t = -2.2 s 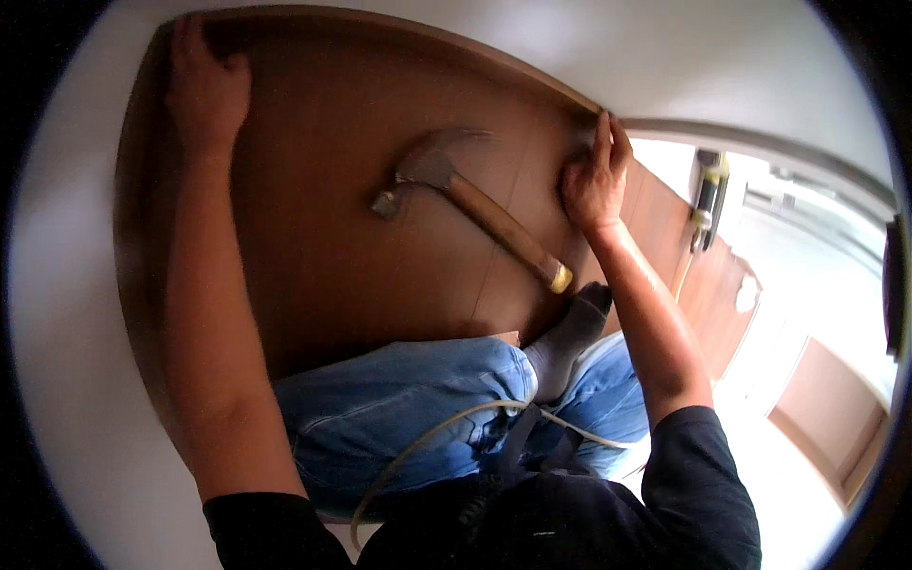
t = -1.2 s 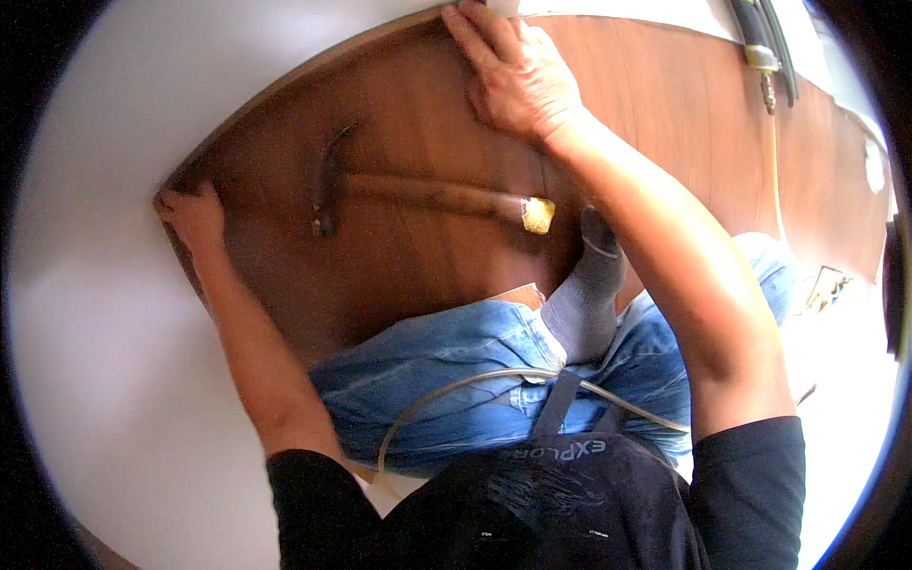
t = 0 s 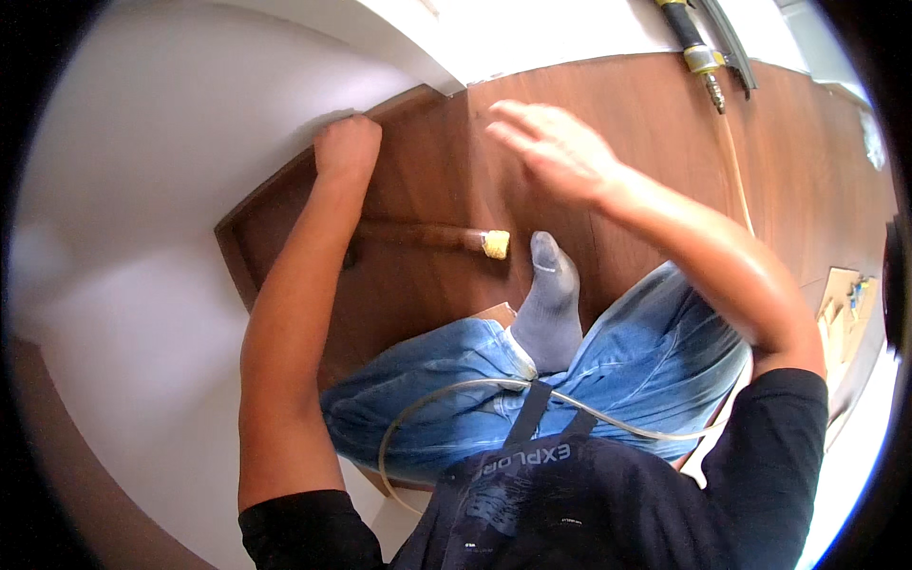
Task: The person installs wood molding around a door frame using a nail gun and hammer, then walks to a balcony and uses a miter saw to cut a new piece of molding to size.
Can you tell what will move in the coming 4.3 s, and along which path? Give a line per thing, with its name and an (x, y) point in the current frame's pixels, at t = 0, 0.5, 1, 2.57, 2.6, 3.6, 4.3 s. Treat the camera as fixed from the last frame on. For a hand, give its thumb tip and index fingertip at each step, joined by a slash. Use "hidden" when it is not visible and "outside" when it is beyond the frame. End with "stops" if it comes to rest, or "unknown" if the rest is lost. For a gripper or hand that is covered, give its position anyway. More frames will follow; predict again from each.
short brown molding strip: (302, 157) (316, 146) (304, 154) (290, 155) (291, 155) (323, 147) (327, 132)
left hand: (356, 135)/(352, 140) (375, 134)/(377, 132) (360, 140)/(354, 118) (241, 204)/(232, 209) (243, 202)/(232, 208) (241, 204)/(230, 204) (236, 208)/(224, 209)
right hand: (533, 150)/(498, 121) (565, 158)/(542, 126) (577, 151)/(549, 124) (435, 88)/(425, 71) (435, 89)/(423, 71) (454, 98)/(471, 88) (418, 100)/(448, 97)

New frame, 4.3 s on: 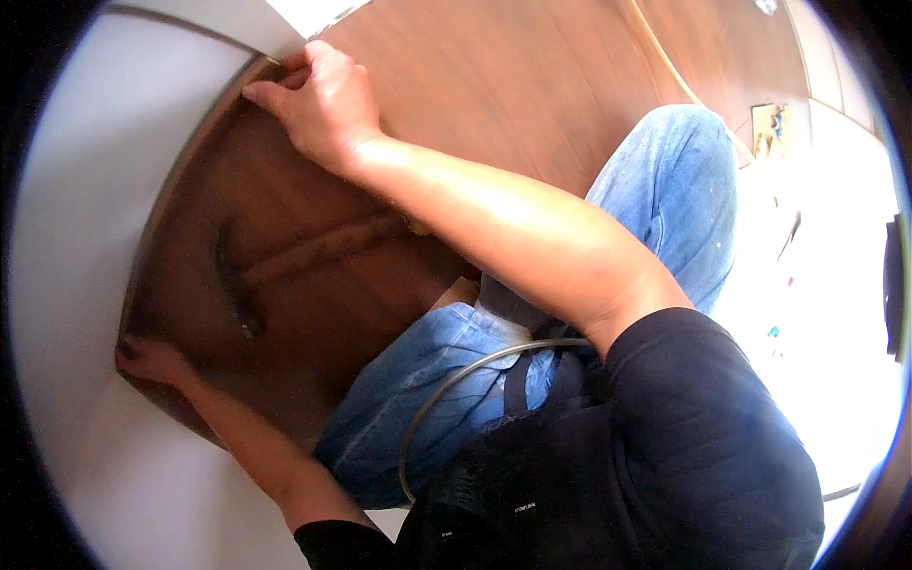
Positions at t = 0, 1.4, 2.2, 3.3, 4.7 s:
short brown molding strip: (168, 192) (765, 238) (737, 221) (732, 222) (729, 194)
beige air hose: (477, 365) (477, 365) (394, 217) hidden (546, 291)
left hand: (126, 335)/(117, 344) (748, 237)/(763, 214) (500, 354)/(457, 304) unknown
right hand: (254, 92)/(290, 73) (772, 234)/(777, 205) (723, 244)/(729, 251) (715, 246)/(724, 250) (717, 249)/(721, 248)

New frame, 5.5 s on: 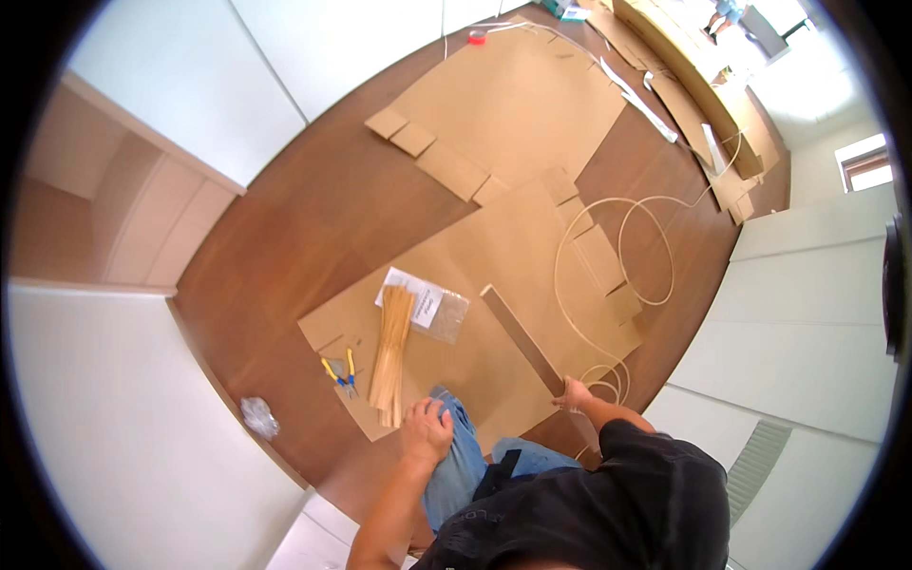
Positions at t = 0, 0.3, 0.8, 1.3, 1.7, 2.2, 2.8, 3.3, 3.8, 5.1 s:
short brown molding strip: (536, 359) (575, 314) (743, 279) (729, 133) (722, 93) (702, 22) outside outside outside outside
left hand: (444, 416)/(436, 405) (455, 441)/(446, 436) (487, 214)/(478, 227) (510, 23)/(502, 30) outside outside outside outside outside outside
right hand: (547, 401)/(557, 386) (612, 376)/(621, 367) (730, 303)/(729, 311) (746, 154)/(746, 170) (731, 99)/(734, 114) (708, 28)/(711, 35) (692, 3)/(696, 10) outside outside outside

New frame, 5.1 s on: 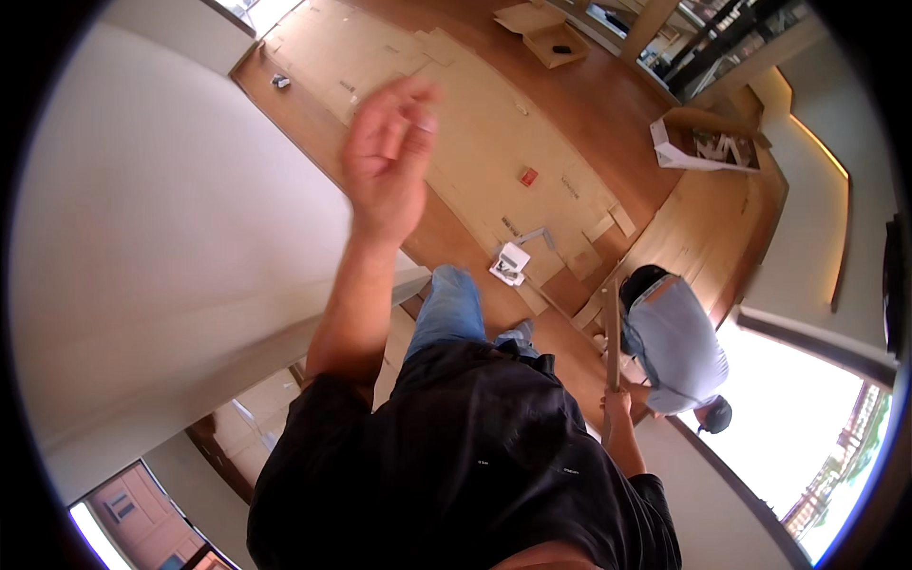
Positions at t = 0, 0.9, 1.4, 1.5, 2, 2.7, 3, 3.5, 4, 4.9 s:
short brown molding strip: (613, 349) outside hidden hidden outside outside outside outside outside outside
right hand: (607, 384)/(606, 391) (513, 21)/(520, 23) unknown

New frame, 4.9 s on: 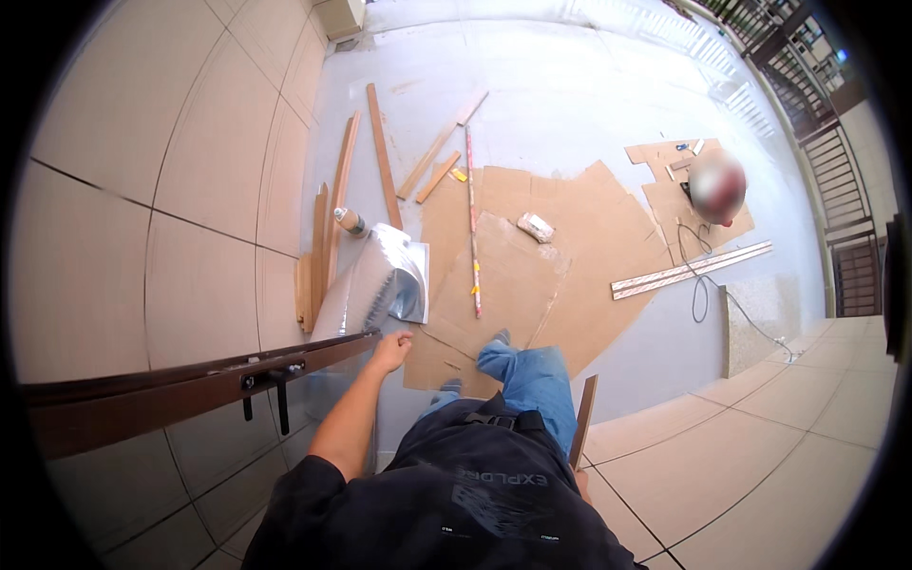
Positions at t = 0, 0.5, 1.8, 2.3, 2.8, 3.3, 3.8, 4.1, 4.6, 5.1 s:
short brown molding strip: (583, 425) (626, 216) (665, 70) (651, 75) (675, 92) (669, 99) (671, 97) (676, 110) (679, 122) (689, 141)
long brown molding strip: (694, 264) (694, 264) (694, 264) (694, 264) (694, 264) (684, 267) (686, 269) (686, 265) (683, 264) (639, 234)
left hand: (406, 344)/(407, 337) (425, 290)/(420, 297) (660, 63)/(671, 69) (642, 48)/(638, 47) (669, 69)/(672, 69) (666, 84)/(674, 82) (662, 80)/(669, 79) (669, 90)/(675, 91) (675, 101)/(681, 103) (683, 119)/(684, 120)
right hand: (567, 461)/(567, 466) (640, 261)/(642, 266) (666, 72)/(667, 81) (639, 72)/(631, 77) (657, 133)/(652, 135) (655, 271)/(659, 279) (649, 279)/(653, 287) (647, 277)/(651, 285) (646, 275)/(648, 281) (567, 209)/(565, 217)

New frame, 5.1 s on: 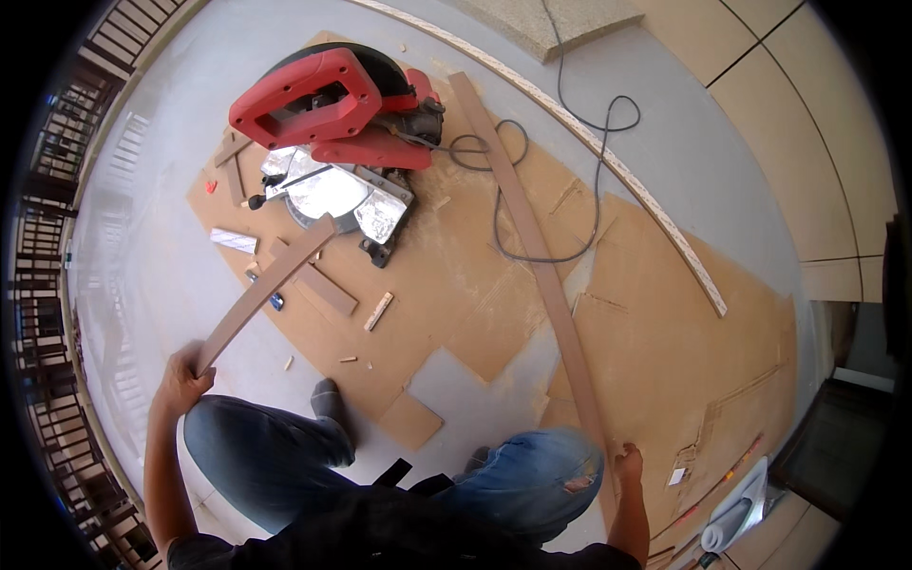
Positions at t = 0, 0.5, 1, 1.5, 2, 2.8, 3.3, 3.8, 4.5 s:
short brown molding strip: (249, 302) (334, 332) (341, 332) stops
long brown molding strip: (549, 285) (540, 306) (519, 362) (576, 395) (496, 389) (464, 383) (440, 378) hidden hidden
red and silver miter saw: (346, 154) (346, 154) (346, 154) (346, 154) (350, 173) (351, 160) (354, 163) stops
left hand: (209, 375)/(205, 362) (318, 339)/(323, 321) (329, 312)/(330, 292) (270, 190)/(269, 198) (289, 191)/(288, 210) (288, 203)/(286, 226) (356, 249)/(368, 266) (366, 270)/(379, 263) (376, 277)/(380, 268)
right hand: (621, 455)/(625, 445) (558, 379)/(580, 362) (550, 485)/(555, 479) (582, 499)/(593, 486) (524, 399)/(536, 398) (385, 200)/(394, 185) stops

